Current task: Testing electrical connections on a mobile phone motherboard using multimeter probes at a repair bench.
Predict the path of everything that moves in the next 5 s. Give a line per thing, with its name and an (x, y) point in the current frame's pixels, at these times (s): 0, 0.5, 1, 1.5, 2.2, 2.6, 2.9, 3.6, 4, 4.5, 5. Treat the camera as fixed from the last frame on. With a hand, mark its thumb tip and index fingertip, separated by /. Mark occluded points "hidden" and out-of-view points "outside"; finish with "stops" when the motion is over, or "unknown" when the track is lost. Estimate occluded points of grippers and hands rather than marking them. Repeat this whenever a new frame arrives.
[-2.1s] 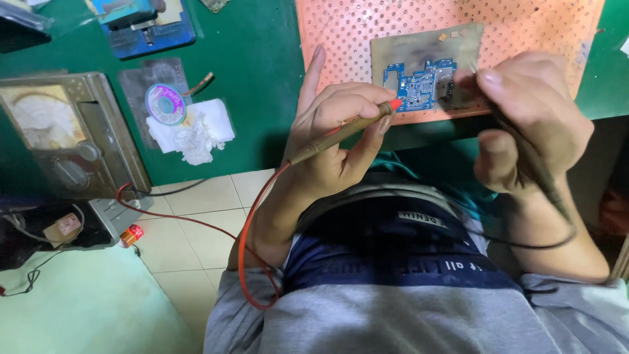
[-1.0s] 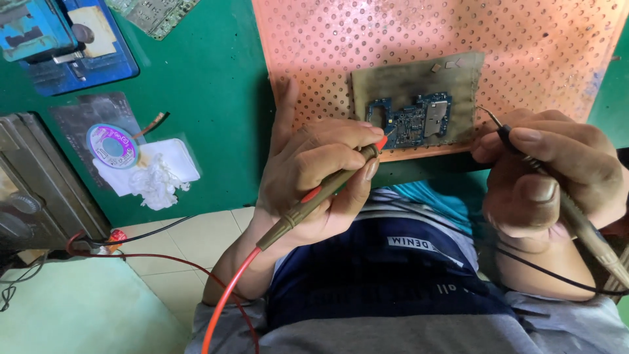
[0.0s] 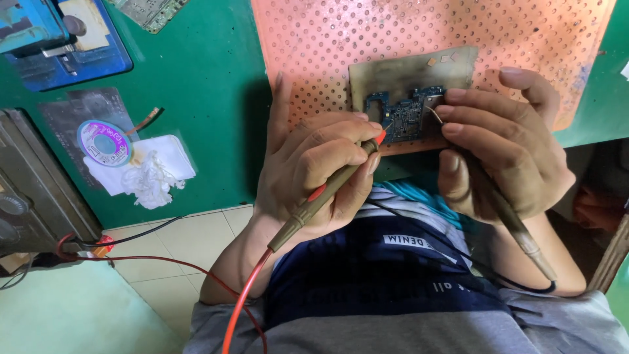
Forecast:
multimeter probe with red tip and red lead: (326, 191) (327, 192) (327, 192) (332, 189) (347, 185) (336, 196) (337, 196) (335, 195) (341, 193) (342, 196) (337, 200)
multimeter probe with black tip and black lead: (501, 205) (485, 209) (486, 207) (478, 206) (472, 181) (483, 215) (487, 219) (483, 215) (484, 207) (479, 206) (484, 220)
left hand: (376, 156)/(358, 161) (379, 155)/(358, 162) (380, 156)/(358, 161) (380, 159)/(362, 161) (374, 167)/(371, 171) (384, 173)/(372, 171) (384, 173)/(371, 174) (381, 167)/(367, 170) (383, 173)/(376, 170) (372, 181)/(361, 177) (382, 175)/(365, 176)
right hand: (449, 153)/(450, 134) (435, 153)/(436, 134) (435, 153)/(434, 132) (432, 154)/(432, 133) (440, 154)/(439, 127) (438, 155)/(435, 139) (444, 160)/(442, 140) (442, 158)/(439, 145) (434, 154)/(439, 129) (437, 164)/(439, 133) (439, 164)/(441, 148)

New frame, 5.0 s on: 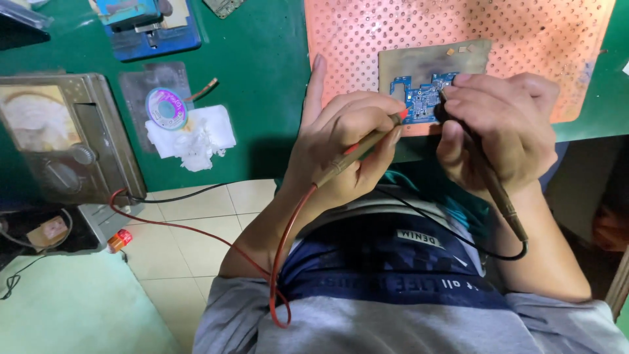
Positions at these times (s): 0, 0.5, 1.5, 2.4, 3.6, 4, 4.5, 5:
multimeter probe with red tip and red lead: (360, 149) (356, 153) (358, 154) (364, 155) (346, 186) (386, 349) (243, 229) (226, 220)
multimeter probe with black tip and black lead: (488, 174) (485, 170) (477, 171) (480, 173) (533, 196) (432, 319) (418, 272) (414, 254)
left hand: (399, 129)/(386, 126) (397, 127)/(383, 125) (393, 128)/(384, 127) (389, 138)/(380, 128) (384, 163)/(379, 161) (422, 325)/(440, 337) (239, 215)/(249, 229) (238, 197)/(239, 216)
right hand: (450, 123)/(452, 114) (445, 120)/(448, 112) (441, 123)/(445, 110) (444, 133)/(452, 111) (516, 153)/(506, 120) (429, 277)/(417, 246) (399, 289)/(394, 260) (392, 267)/(387, 245)

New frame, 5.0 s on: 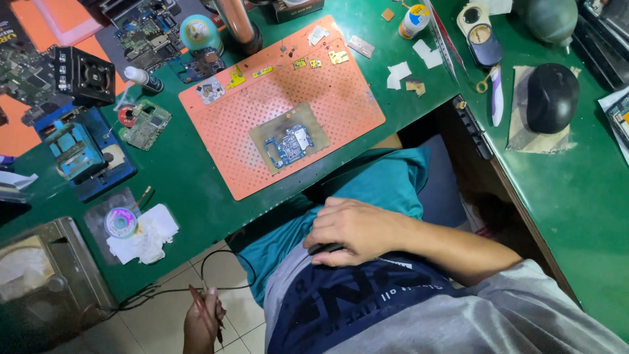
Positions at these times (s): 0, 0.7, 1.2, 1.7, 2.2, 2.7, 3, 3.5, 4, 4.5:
multimeter probe with red tip and red lead: (204, 313) (258, 294) (268, 280) (201, 230) (202, 235) (202, 233) (202, 232) (210, 224) (212, 235) (272, 280)
multimeter probe with black tip and black lead: (326, 248) (290, 258) (311, 244) (224, 230) (225, 234) (224, 232) (223, 232) (231, 224) (232, 230) (265, 197)
left hand: (211, 287)/(215, 305) (276, 289)/(267, 294) (293, 273)/(285, 268) (215, 219)/(237, 226) (217, 224)/(237, 231) (216, 224)/(237, 230) (216, 223)/(237, 229) (223, 216)/(242, 224) (234, 225)/(231, 236) (297, 262)/(297, 242)
right hand: (313, 263)/(306, 250) (301, 267)/(287, 246) (330, 244)/(316, 216) (419, 341)/(405, 336) outside outside outside/(396, 331) unknown

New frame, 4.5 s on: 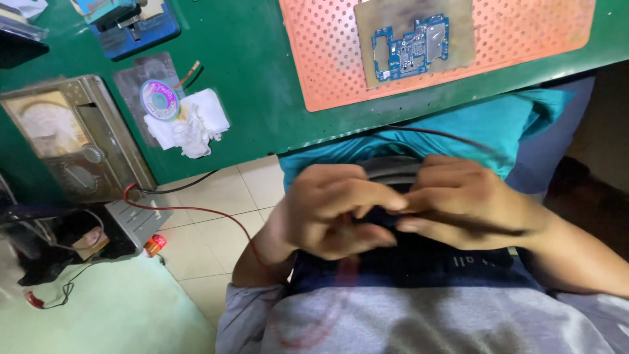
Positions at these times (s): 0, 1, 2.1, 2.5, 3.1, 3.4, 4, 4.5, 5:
multimeter probe with red tip and red lead: (350, 239) (283, 91) (286, 101) (284, 101) (285, 103) (284, 103) (284, 102) (281, 96) (280, 86)
multimeter probe with black tip and black lead: (365, 121) (492, 42) (504, 67) (508, 68) (514, 74) (513, 74) (500, 71) (462, 81) (453, 54)
blue phone motherboard: (410, 50) (408, 36) (416, 45) (417, 48) (423, 50) (423, 51) (413, 46) (388, 38) (385, 39)
left hand: (387, 225)/(397, 204) (330, 82)/(325, 74) (333, 91)/(325, 88) (330, 93)/(321, 87) (332, 95)/(327, 92) (331, 97)/(324, 92) (332, 95)/(325, 90) (326, 87)/(321, 81) (324, 75)/(320, 65)
right hand: (413, 231)/(395, 212) (440, 49)/(461, 17) (425, 74)/(476, 51) (427, 77)/(477, 50) (433, 79)/(483, 57) (433, 83)/(487, 59) (420, 76)/(474, 48) (410, 67)/(441, 54) (397, 69)/(420, 29)

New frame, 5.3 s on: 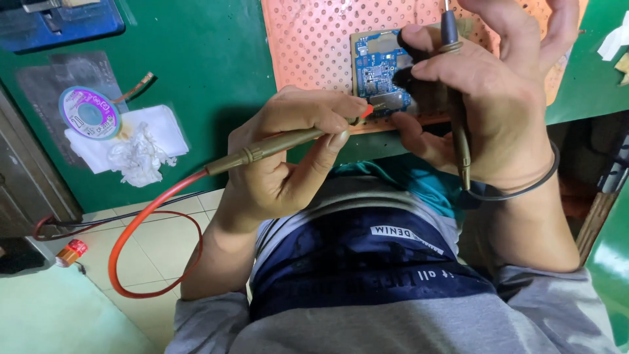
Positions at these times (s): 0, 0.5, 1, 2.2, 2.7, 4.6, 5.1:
multimeter probe with red tip and red lead: (287, 141) (328, 162) (325, 167) (331, 168) (331, 167) (349, 149) (341, 152)
multimeter probe with black tip and black lead: (456, 100) (509, 171) (467, 175) (450, 175) (451, 174) hidden (452, 161)
left hand: (336, 131)/(340, 125) (371, 140)/(369, 123) (369, 135)/(361, 128) (359, 133)/(354, 130) (358, 135)/(355, 131) (365, 139)/(351, 127) (361, 141)/(356, 126)
right hand: (393, 112)/(412, 75) (483, 173)/(482, 121) (428, 138)/(438, 119) (417, 133)/(423, 118) (416, 133)/(423, 117) unknown

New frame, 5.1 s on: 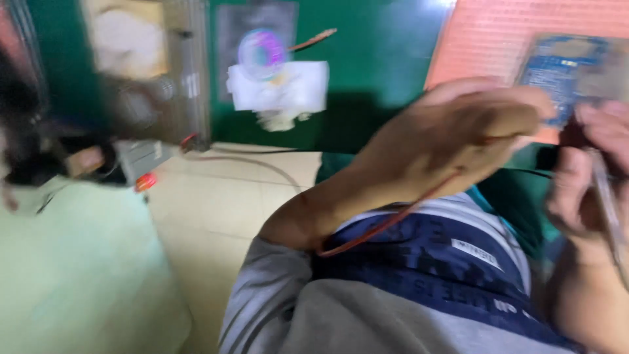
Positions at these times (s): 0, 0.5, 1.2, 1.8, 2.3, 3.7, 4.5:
multimeter probe with black tip and black lead: (604, 192) (612, 206) (607, 194) (599, 191) (600, 190) (599, 189) (609, 196)
left hand: (517, 142)/(528, 123) (522, 130)/(537, 124) (526, 125)/(535, 118) (525, 126)/(535, 117) (527, 129)/(537, 118) stops
right hand: (573, 156)/(589, 130) (580, 148)/(586, 127) (575, 134)/(589, 120) (570, 130)/(576, 117) (570, 128)/(580, 117) (573, 126)/(583, 115) (577, 138)/(598, 123)

